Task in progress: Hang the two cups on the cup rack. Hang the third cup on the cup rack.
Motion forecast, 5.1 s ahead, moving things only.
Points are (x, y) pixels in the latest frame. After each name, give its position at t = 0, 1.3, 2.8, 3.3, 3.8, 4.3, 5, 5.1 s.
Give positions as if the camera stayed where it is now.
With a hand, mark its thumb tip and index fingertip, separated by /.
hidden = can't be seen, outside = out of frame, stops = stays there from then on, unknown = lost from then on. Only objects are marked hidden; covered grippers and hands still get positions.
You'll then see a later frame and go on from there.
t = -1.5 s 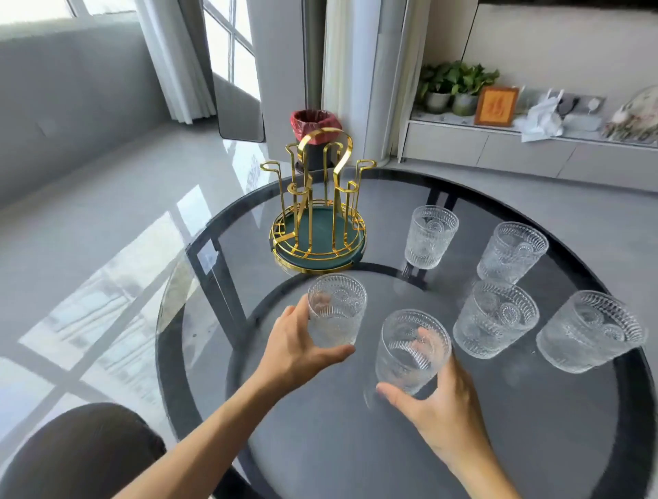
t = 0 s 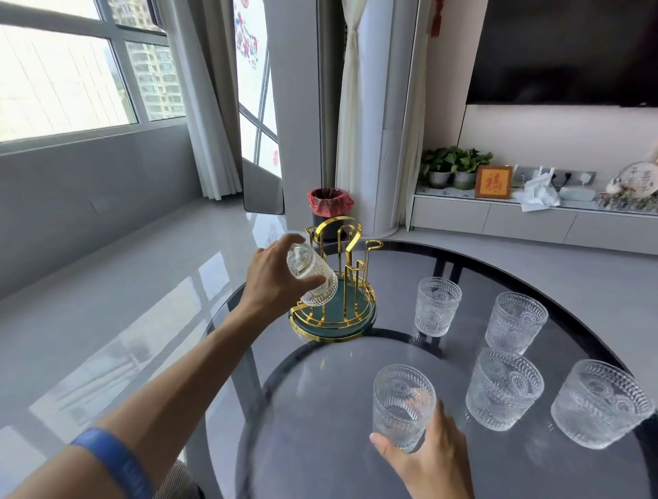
clear ribbed glass cup: (311, 274) (309, 296) (311, 293) stops
clear ribbed glass cup: (402, 407) (412, 372) (358, 292) stops
clear ribbed glass cup: (502, 389) (502, 389) (502, 389) (502, 389) (502, 389) (449, 361) (421, 228) (420, 219)
left hand: (327, 279)/(305, 242) (318, 254)/(331, 221) (327, 289)/(322, 241) (324, 295)/(316, 249) (417, 373)/(420, 320) (474, 391)/(447, 323) (360, 229)/(354, 205) (350, 228)/(340, 203)
right hand: (367, 454)/(404, 397) (385, 405)/(417, 353) (346, 292)/(352, 264) (356, 310)/(367, 257) (472, 384)/(510, 339) (456, 357)/(486, 322) (440, 218)/(436, 226) (432, 207)/(446, 211)

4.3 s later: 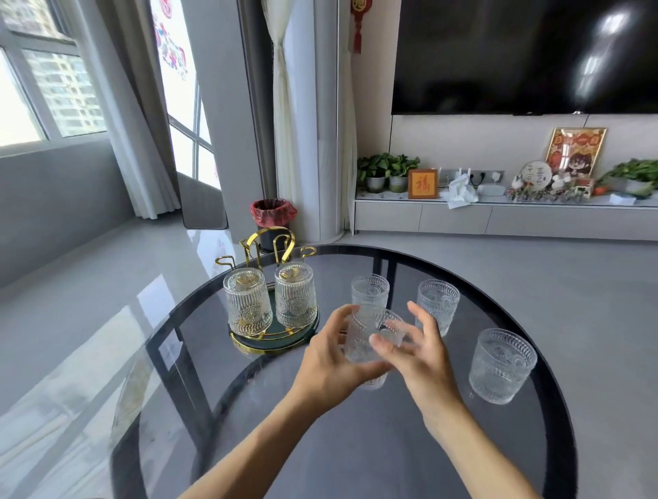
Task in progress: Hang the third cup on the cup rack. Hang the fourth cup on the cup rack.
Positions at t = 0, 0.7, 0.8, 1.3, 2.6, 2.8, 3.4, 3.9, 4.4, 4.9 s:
clear ribbed glass cup: (372, 345) (338, 226) (336, 217) (312, 245) (313, 264) stops
clear ribbed glass cup: (369, 294) (369, 294) (369, 294) (369, 294) (369, 294) (369, 294) (379, 294) (323, 232) (280, 193) (279, 227)
left hand: (391, 366)/(366, 310) (278, 232)/(274, 210) (272, 232)/(263, 209) (270, 244)/(270, 221) (383, 318)/(364, 270) (383, 315)/(360, 270) (392, 305)/(366, 263) (308, 251)/(290, 206) (270, 251)/(261, 221) (262, 250)/(260, 220)
right hand: (371, 339)/(399, 305) (351, 216)/(353, 224) (345, 206)/(360, 209) (306, 248)/(307, 220) (391, 349)/(399, 317) (386, 367)/(397, 335) (405, 314)/(391, 311) (335, 209)/(338, 215) (268, 178)/(283, 165) (273, 225)/(276, 210)

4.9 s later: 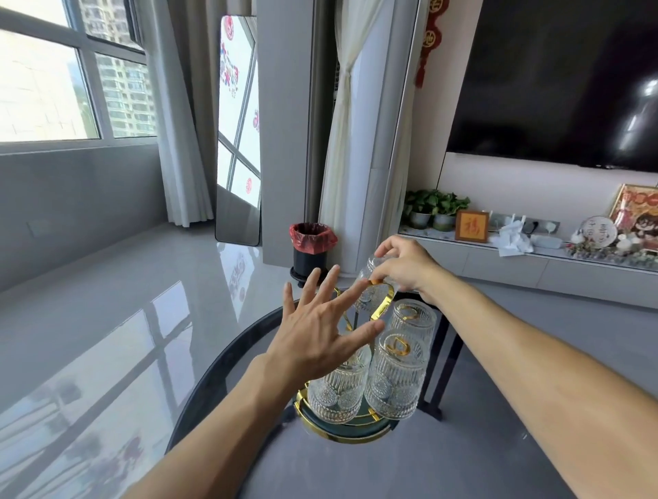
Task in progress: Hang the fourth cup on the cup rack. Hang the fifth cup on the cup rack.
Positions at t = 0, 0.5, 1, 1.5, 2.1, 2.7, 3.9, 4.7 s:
clear ribbed glass cup: (376, 281) (367, 301) stops
clear ribbed glass cup: outside outside outside outside (581, 482) (423, 398) (327, 286) (330, 307)
left hand: (381, 323)/(367, 276) (381, 318)/(368, 274) (424, 340)/(394, 282) outside/(593, 428) outside/(574, 390) (471, 476)/(415, 368) (346, 300)/(325, 269) (347, 293)/(336, 251)
right hand: (370, 278)/(374, 260) (370, 279)/(377, 283) (461, 332)/(447, 331) outside outside/(569, 436) (448, 401)/(457, 351) (397, 324)/(364, 273) (400, 336)/(375, 273)

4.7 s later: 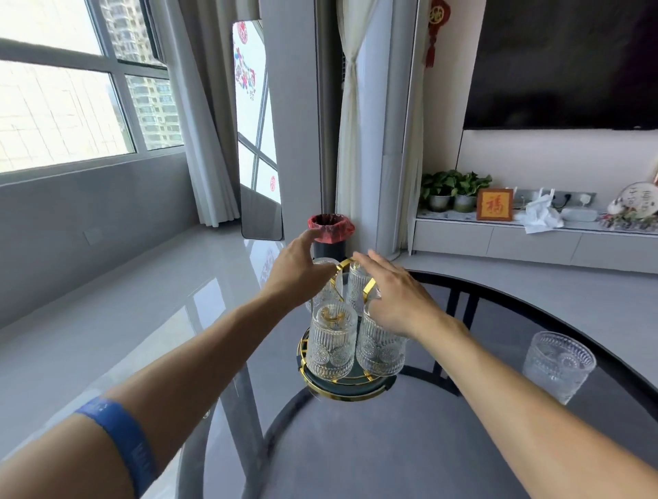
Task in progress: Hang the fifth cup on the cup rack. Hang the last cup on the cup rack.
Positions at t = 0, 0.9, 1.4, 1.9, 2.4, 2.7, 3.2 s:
clear ribbed glass cup: (556, 367) (556, 367) (533, 368) (481, 390) (317, 298) (263, 284) (292, 287)
left hand: (332, 267)/(322, 231) (517, 461)/(482, 401) (513, 457)/(479, 404) (484, 434)/(435, 366) (319, 316)/(288, 299) (268, 284)/(230, 269) (312, 286)/(293, 256)
right hand: (379, 301)/(357, 248) (551, 393)/(610, 363) (513, 382)/(544, 373) (466, 415)/(473, 362) (384, 281)/(380, 259) (333, 262)/(343, 248) (332, 265)/(343, 254)

